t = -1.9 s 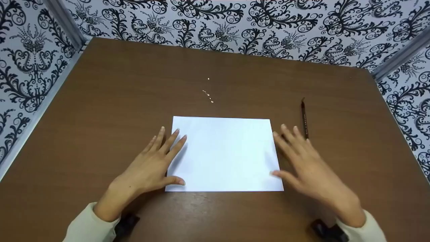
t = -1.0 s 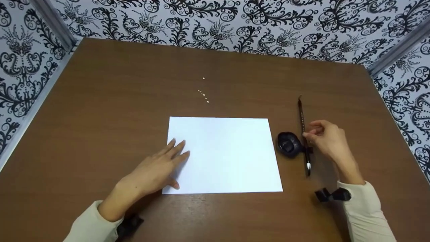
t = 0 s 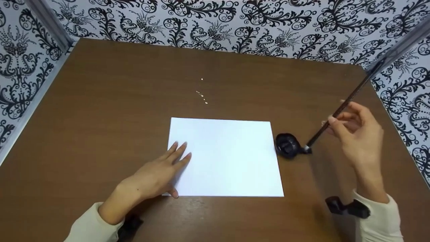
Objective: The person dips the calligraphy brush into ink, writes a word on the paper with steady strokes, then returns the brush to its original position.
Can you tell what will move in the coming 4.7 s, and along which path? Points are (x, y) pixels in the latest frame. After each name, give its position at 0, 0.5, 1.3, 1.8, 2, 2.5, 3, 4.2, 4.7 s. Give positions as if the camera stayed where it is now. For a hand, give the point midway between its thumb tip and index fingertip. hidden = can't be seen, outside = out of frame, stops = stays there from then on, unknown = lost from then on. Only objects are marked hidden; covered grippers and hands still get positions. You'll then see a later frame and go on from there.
dark brown calligraphy brush: (343, 107) (325, 108) (330, 102) (278, 83) (255, 80) (213, 84) (207, 88) (197, 96) (192, 100)
left hand: (186, 176) (188, 177) (186, 179) (190, 183) stops
right hand: (336, 114) (317, 118) (320, 109) (269, 92) (246, 92) (211, 94) (206, 97) (197, 105) (192, 109)

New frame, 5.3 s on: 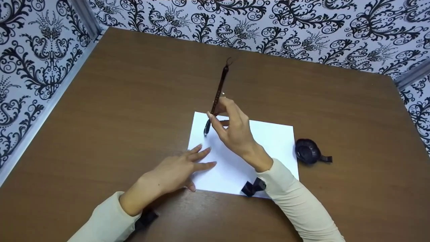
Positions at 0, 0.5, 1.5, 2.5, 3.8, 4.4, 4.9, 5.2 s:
dark brown calligraphy brush: (216, 100) (231, 91) (230, 92) (225, 95) (228, 92) (231, 91) (234, 90) (255, 87)
right hand: (213, 110) (224, 100) (224, 101) (221, 105) (225, 102) (227, 100) (232, 97) (249, 95)

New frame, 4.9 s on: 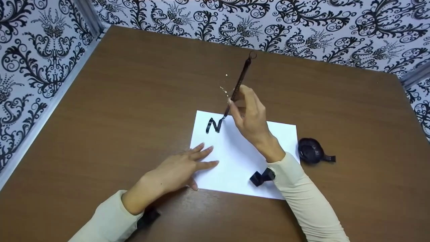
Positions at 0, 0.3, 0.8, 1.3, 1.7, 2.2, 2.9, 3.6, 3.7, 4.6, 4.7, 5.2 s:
dark brown calligraphy brush: (236, 89) (258, 86) (257, 90) (253, 92) (251, 92) (250, 93) (246, 94) (248, 96) (248, 95) (254, 91) stops
right hand: (235, 96) (252, 94) (248, 99) (245, 100) (244, 101) (243, 102) (240, 105) (243, 105) (243, 104) (247, 100) (248, 99) (250, 98)

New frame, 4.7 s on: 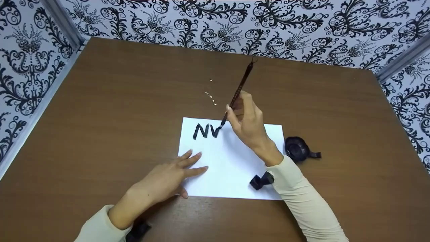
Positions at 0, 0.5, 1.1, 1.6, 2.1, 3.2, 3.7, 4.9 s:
dark brown calligraphy brush: (237, 95) (239, 93) (262, 93) (254, 100) (253, 99) (249, 100) (247, 101) (241, 104)
right hand: (231, 103) (234, 102) (252, 101) (247, 107) (245, 107) (241, 108) (240, 109) (235, 114)

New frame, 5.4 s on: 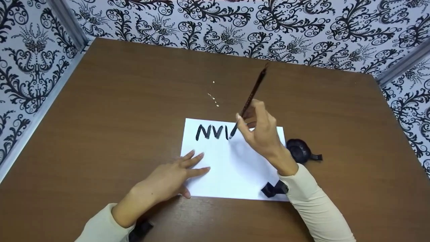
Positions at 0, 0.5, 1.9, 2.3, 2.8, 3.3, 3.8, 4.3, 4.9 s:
dark brown calligraphy brush: (248, 104) (259, 98) (251, 101) (249, 102) (259, 97) (256, 99) (255, 99) (257, 97) (252, 99)
right hand: (242, 112) (251, 106) (244, 111) (243, 112) (252, 106) (248, 108) stops

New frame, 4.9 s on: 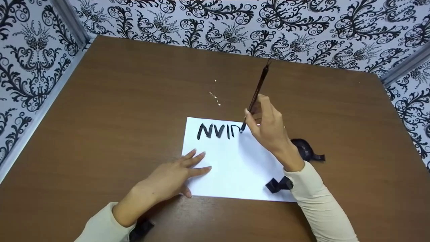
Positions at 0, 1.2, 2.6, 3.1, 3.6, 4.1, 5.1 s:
dark brown calligraphy brush: (255, 99) (256, 101) (271, 105) (269, 105) (266, 105) (264, 107) (283, 99)
right hand: (250, 108) (250, 110) (263, 113) (262, 114) (260, 115) (259, 116) (274, 107)

